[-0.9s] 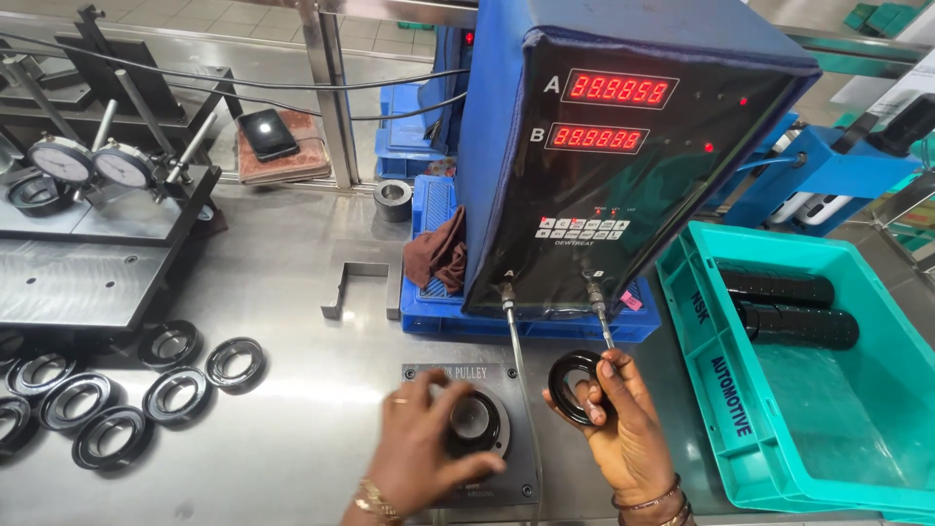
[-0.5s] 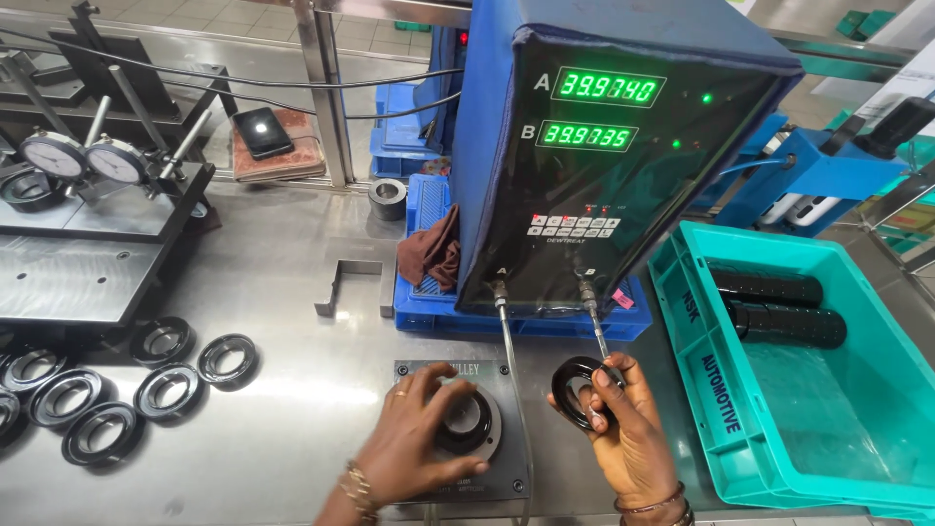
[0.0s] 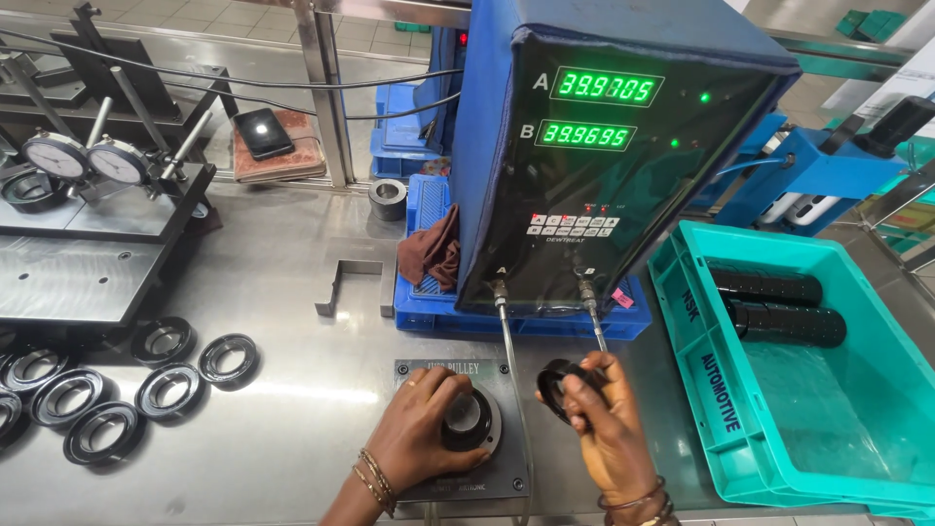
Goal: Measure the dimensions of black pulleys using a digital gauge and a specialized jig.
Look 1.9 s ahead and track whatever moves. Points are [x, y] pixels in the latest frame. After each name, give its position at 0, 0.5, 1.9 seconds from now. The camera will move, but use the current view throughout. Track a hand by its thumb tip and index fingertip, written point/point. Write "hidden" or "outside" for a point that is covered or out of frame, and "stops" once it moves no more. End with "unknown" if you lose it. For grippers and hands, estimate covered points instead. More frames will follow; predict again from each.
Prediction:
black ring pulley: [463, 416] [353, 338] [356, 305]
black ring pulley: [567, 390] [452, 413] [435, 404]
left hand: [487, 459]/[470, 385] [381, 349]/[338, 356] [371, 326]/[356, 317]
right hand: [572, 384]/[582, 365] [427, 438]/[436, 414] [712, 296]/[734, 310]

